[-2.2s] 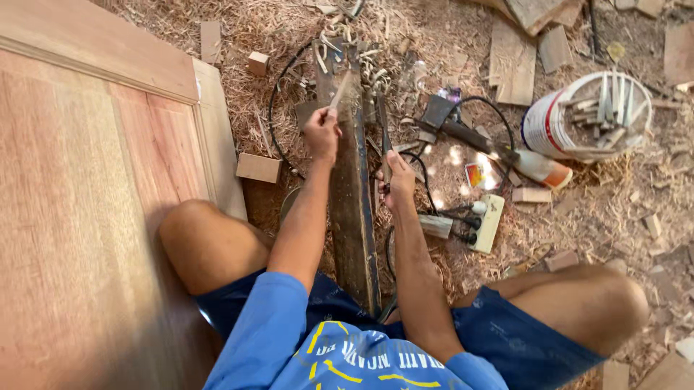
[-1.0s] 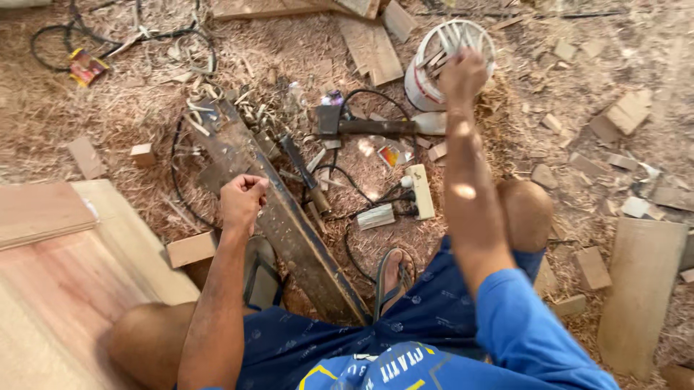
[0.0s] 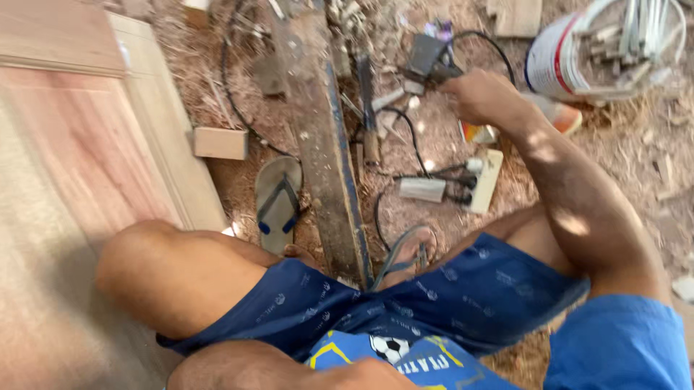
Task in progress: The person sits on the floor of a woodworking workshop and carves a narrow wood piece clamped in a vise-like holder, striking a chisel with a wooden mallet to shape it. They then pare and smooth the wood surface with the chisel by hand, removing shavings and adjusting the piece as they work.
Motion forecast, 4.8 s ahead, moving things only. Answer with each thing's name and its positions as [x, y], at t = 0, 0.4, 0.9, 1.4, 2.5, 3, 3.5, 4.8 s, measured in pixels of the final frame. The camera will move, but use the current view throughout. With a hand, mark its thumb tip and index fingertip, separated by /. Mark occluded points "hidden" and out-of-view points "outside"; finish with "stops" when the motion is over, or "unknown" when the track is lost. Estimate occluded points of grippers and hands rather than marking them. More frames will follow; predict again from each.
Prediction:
narrow pale wood stick: [360, 161] [360, 161] [360, 161] hidden [332, 146] [328, 136] [327, 129] [218, 99]
left hand: outside outside [235, 175]/[237, 190] [292, 128]/[293, 141] [312, 128]/[309, 120] [320, 129]/[325, 123] [330, 133]/[328, 113] [254, 116]/[243, 100]
right hand: [451, 101]/[444, 91] [432, 118]/[426, 110] [397, 130]/[398, 135] [375, 162]/[384, 159] [360, 152]/[340, 155] [362, 140]/[340, 150] [353, 157]/[344, 160] [372, 140]/[387, 118]

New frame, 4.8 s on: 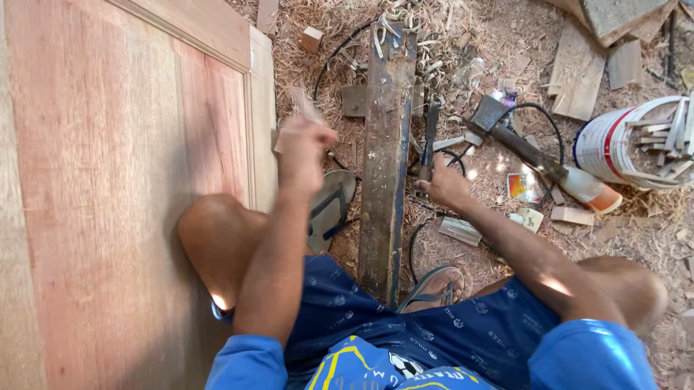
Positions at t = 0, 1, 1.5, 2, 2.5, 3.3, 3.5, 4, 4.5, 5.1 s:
steel chisel with dark handle: [428, 149] [442, 134] [406, 120] [405, 119] [405, 143] [398, 146] [397, 136] [399, 140] [402, 124] [401, 114]
narrow pale wood stick: [307, 108] [400, 103] [394, 75] [394, 75] [394, 81] [393, 82] [394, 74] stops
left hand: [333, 128]/[326, 114] [403, 120]/[400, 112] [396, 105]/[393, 98] [401, 111]/[394, 109] [397, 101]/[390, 109] [380, 106]/[381, 108] [377, 105]/[378, 107] [380, 104]/[382, 107] [383, 106]/[382, 107] [390, 107]/[385, 111]
right hand: [417, 178]/[435, 163] [430, 171]/[442, 158] [411, 154]/[420, 135] [406, 154]/[416, 137] [407, 178]/[419, 162] [395, 179]/[406, 164] [394, 171]/[406, 155] [397, 166]/[407, 151] [400, 158]/[409, 144] [403, 146]/[410, 134]

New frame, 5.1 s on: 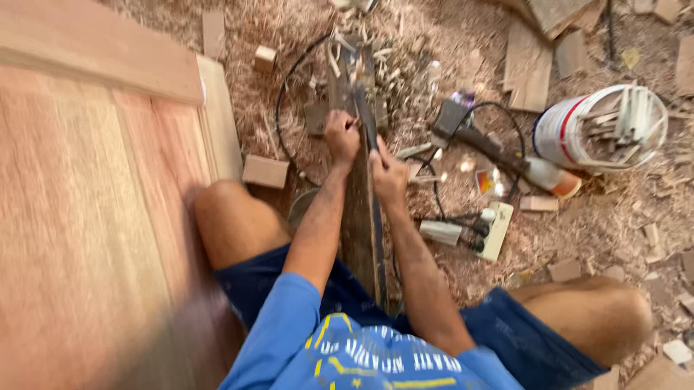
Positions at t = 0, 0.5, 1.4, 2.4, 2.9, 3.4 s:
steel chisel with dark handle: [368, 126] [365, 115] [390, 128] [370, 158] [368, 152] [369, 150]
left hand: [355, 116]/[351, 121] [360, 113]/[353, 119] [361, 108]/[357, 107] [352, 109]/[352, 115] [349, 113]/[347, 118] [348, 110]/[347, 119]
right hand: [374, 155]/[379, 141] [374, 153]/[380, 136] [389, 154]/[398, 136] [372, 183]/[381, 164] [370, 184]/[379, 165] [371, 175]/[380, 156]

